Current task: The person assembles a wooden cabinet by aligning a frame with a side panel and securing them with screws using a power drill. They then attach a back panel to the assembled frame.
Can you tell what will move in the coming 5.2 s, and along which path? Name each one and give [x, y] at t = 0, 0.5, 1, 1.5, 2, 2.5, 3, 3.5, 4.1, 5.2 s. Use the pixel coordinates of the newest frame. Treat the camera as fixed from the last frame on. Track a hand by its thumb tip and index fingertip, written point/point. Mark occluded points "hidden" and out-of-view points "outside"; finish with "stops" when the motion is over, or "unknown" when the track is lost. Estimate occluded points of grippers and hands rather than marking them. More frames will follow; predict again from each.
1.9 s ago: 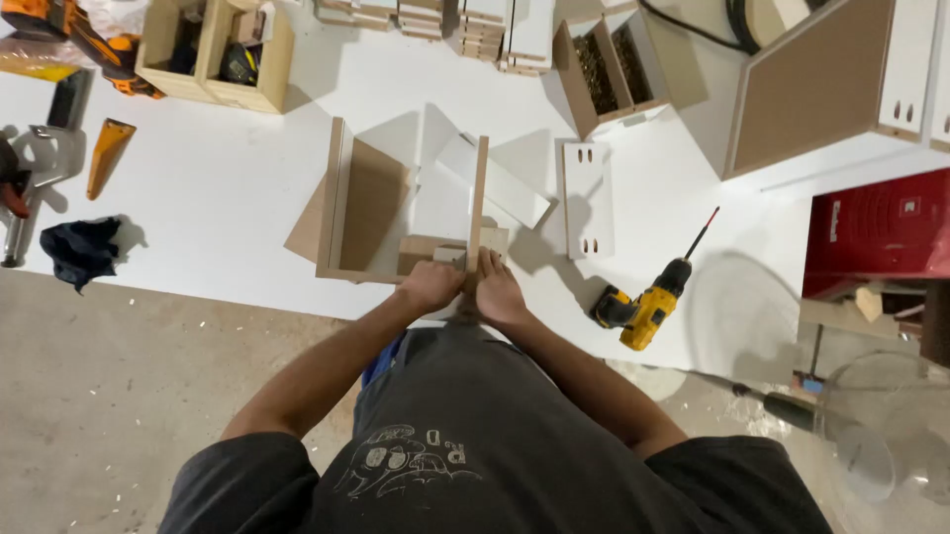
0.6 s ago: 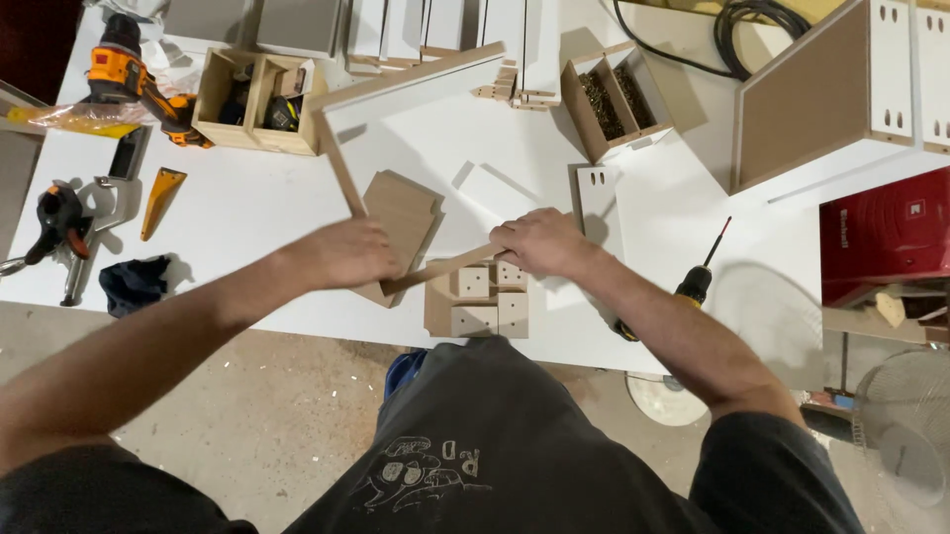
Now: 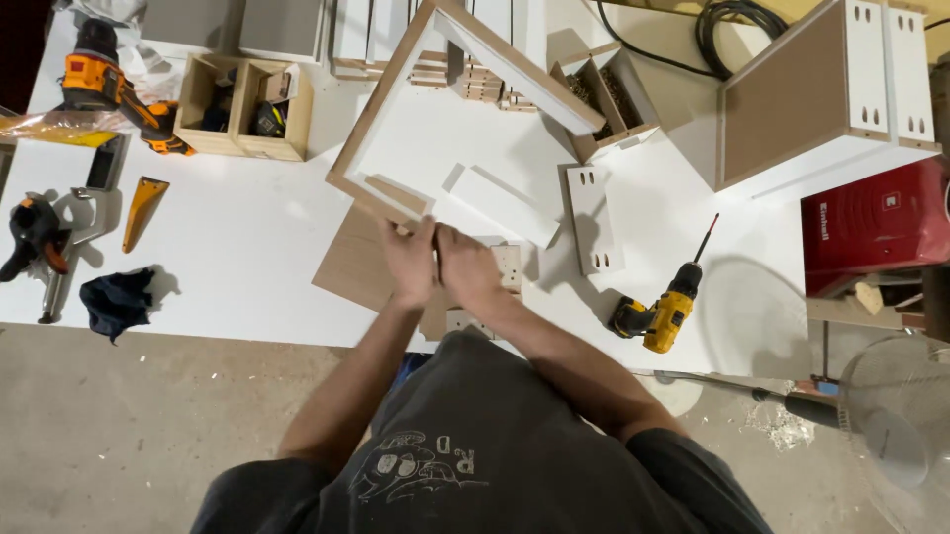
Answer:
three-sided white wooden frame: [453, 126] [416, 198] [417, 225] [419, 236] stops
left hand: [429, 216]/[393, 206] [343, 226]/[330, 201] [351, 228]/[337, 200] [353, 233]/[344, 207] [356, 231]/[346, 205] [358, 230]/[346, 204] [360, 245]/[339, 205] [469, 344]/[461, 285] [468, 344]/[461, 281] [449, 304]/[461, 278]
right hand: [434, 259]/[439, 232] [478, 239]/[505, 208] [475, 259]/[490, 245] [477, 267]/[493, 255] [481, 268]/[497, 255] [483, 270]/[498, 257] [479, 268]/[496, 257] [477, 246]/[494, 246] [480, 243]/[494, 250] [464, 241]/[491, 243]

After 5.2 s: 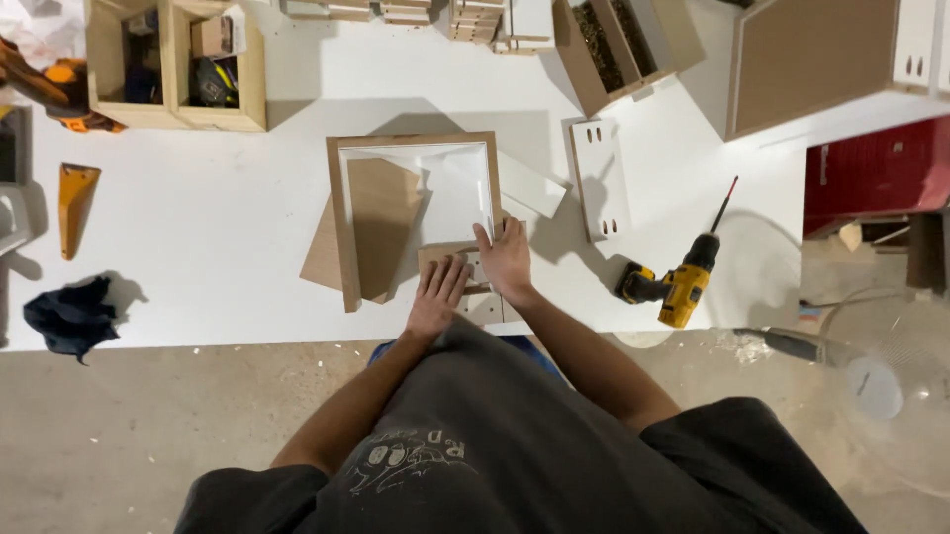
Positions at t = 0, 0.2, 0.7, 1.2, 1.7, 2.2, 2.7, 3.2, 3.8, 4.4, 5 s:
white panel with pocket holes: hidden outside outside outside outside outside outside [339, 365] [422, 411] [455, 310] [444, 282]
left hand: [460, 295]/[472, 268] [460, 299]/[472, 267] [457, 301]/[465, 268] [407, 328]/[399, 316] [382, 371]/[377, 360] [345, 406]/[342, 397] [338, 385]/[332, 373] [351, 323]/[337, 311] [385, 331]/[358, 319] [397, 287]/[385, 267] [390, 254]/[384, 241]
right hand: [474, 228]/[501, 226] [477, 221]/[499, 227] [571, 201]/[585, 198] [559, 176]/[596, 157] [371, 33]/[373, 35] [377, 6]/[377, 10] [369, 45]/[373, 50] [406, 362]/[407, 346] [452, 379]/[461, 375] [499, 288]/[499, 267] [485, 279]/[490, 263]

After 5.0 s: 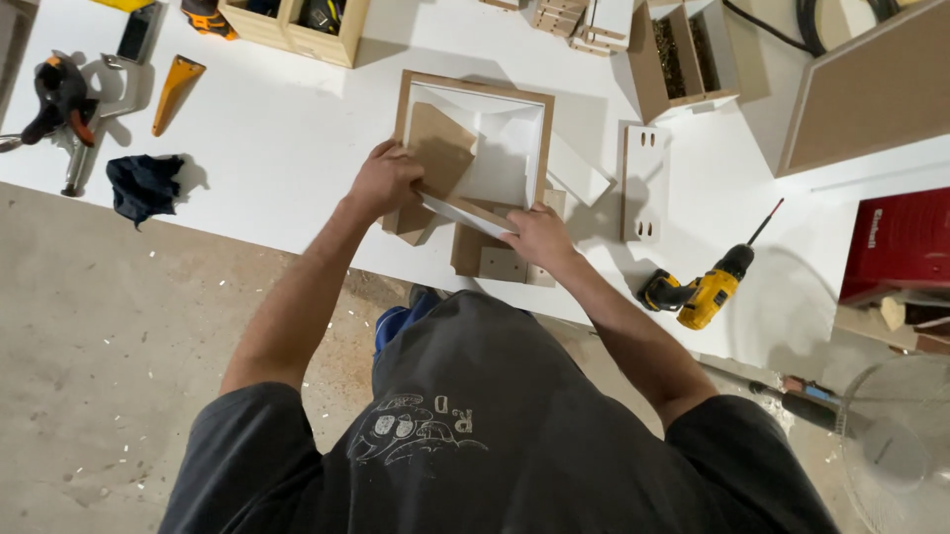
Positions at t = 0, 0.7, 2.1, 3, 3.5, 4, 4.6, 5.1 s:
white panel with pocket holes: [463, 215] [461, 240] [469, 226] stops
yellow and black cordless drill: [707, 294] [707, 294] [707, 294] [707, 294] [707, 294] [714, 296] [623, 335] [474, 384]
small brass screw: hidden hidden hidden [690, 67] [564, 288] [535, 302] [492, 227] [498, 205]
left hand: [419, 196]/[416, 182] [415, 243]/[411, 226] [502, 237]/[498, 231] [541, 225]/[541, 225] [561, 293]/[555, 299] [543, 305]/[539, 303] [491, 219]/[489, 224] [496, 194]/[497, 195]
right hand: [502, 238]/[511, 225] [503, 251]/[503, 239] [692, 82]/[673, 75] [695, 69]/[688, 73] [564, 292]/[566, 282] [661, 296]/[703, 315] [593, 322]/[599, 316] [463, 359]/[480, 350]

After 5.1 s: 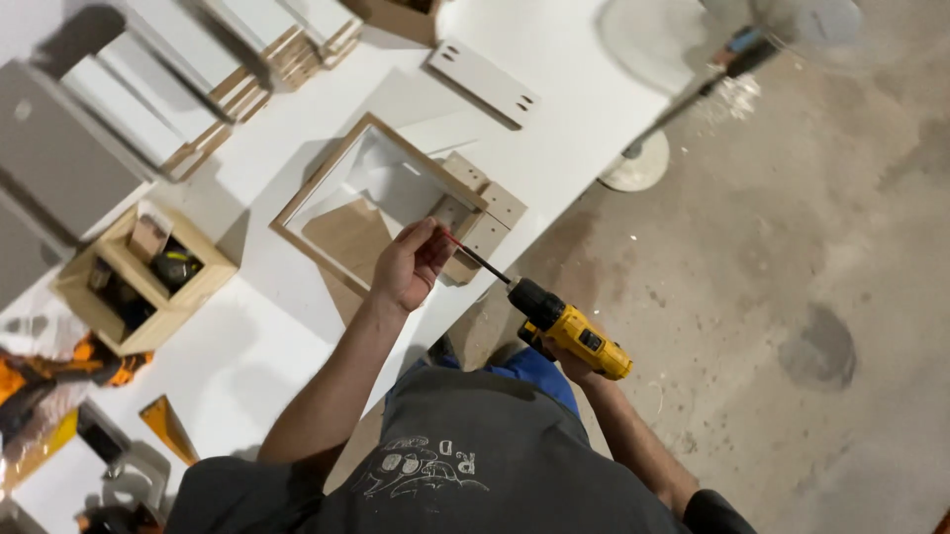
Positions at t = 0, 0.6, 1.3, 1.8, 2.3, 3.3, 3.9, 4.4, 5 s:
white panel with pocket holes: [453, 242] [453, 242] [453, 242] [453, 242] [443, 260] stops
yellow and black cordless drill: [572, 332] [546, 450] [438, 450] [446, 434] [440, 373] [447, 336] [447, 327] [445, 322] [453, 317]
small brass screw: [439, 227] [448, 296] [436, 281] [467, 284] [479, 256] [475, 224] [475, 225] [469, 223] [466, 222]
small brass screw: hidden hidden [404, 244] [432, 228] hidden hidden hidden hidden hidden
left hand: [430, 223]/[431, 223] [448, 287]/[445, 290] [404, 252]/[400, 243] [427, 233]/[434, 225] [467, 237]/[484, 196] [471, 229]/[473, 204] stops
right hand: [545, 328]/[546, 310] [516, 433]/[526, 393] [464, 416]/[462, 405] [486, 411]/[469, 402] [450, 370]/[457, 347] [455, 342]/[454, 323] [455, 334]/[454, 316] [448, 331]/[448, 316] [449, 325]/[447, 328]

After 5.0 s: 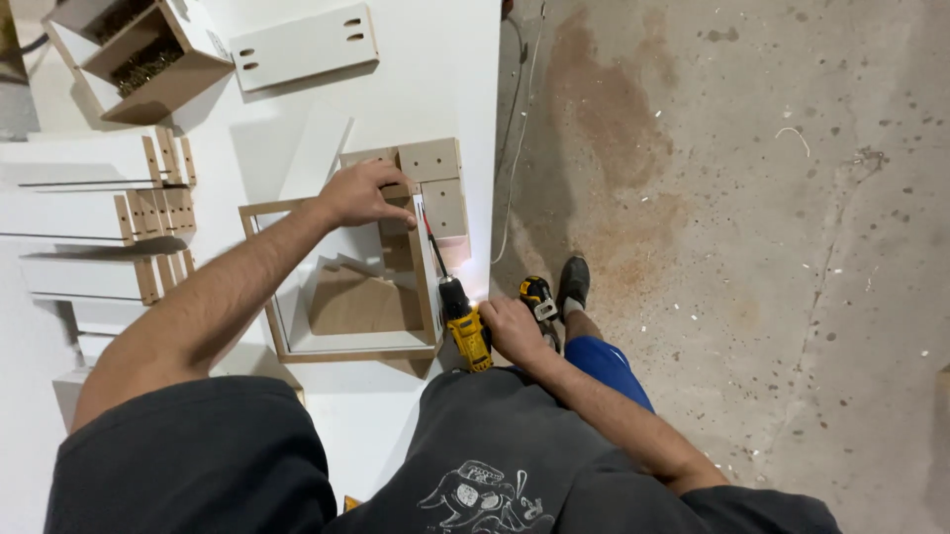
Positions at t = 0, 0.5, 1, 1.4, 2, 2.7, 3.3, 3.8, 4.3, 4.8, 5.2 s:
right hand: [487, 311]/[487, 316] [487, 312]/[486, 316] [488, 310]/[481, 305] [494, 309]/[482, 300] [487, 311]/[480, 302] [484, 312]/[487, 314] [483, 308]/[489, 314] [484, 305]/[490, 312] [483, 305]/[488, 309] [487, 301]/[486, 297] [500, 307]/[493, 295]

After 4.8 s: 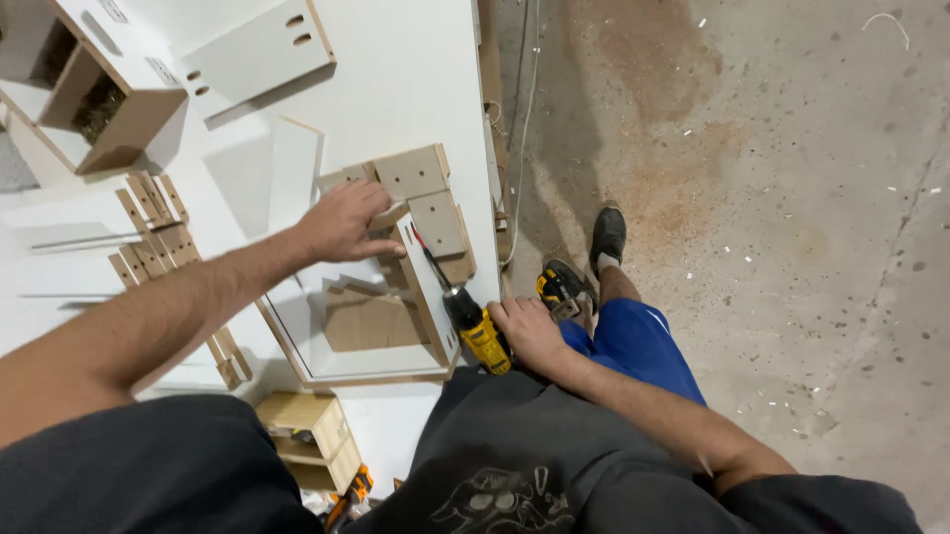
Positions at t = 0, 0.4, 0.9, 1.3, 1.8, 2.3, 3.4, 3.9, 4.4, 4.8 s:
yellow and black cordless drill: [481, 335] [492, 334] [579, 391] [603, 408] [572, 452] [581, 429] [505, 352] [493, 347] [487, 346] [482, 347]
small brass screw: hidden hidden hidden [401, 250] [423, 348] [428, 359] [428, 226] [414, 228] [409, 225] [407, 224]
left hand: [404, 252]/[381, 218] [405, 255]/[380, 212] [370, 233]/[353, 231] [404, 256]/[403, 246] [416, 345]/[415, 333] [416, 372]/[414, 355] [384, 201]/[397, 199] [394, 215]/[400, 209] [408, 206]/[385, 199] [411, 211]/[383, 199]
right hand: [498, 313]/[497, 309] [513, 317]/[504, 306] [588, 379]/[577, 353] [585, 409]/[593, 374] [555, 448]/[550, 418] [563, 428]/[560, 395] [527, 339]/[513, 325] [513, 327]/[499, 318] [509, 325]/[495, 316] [502, 325]/[491, 316]

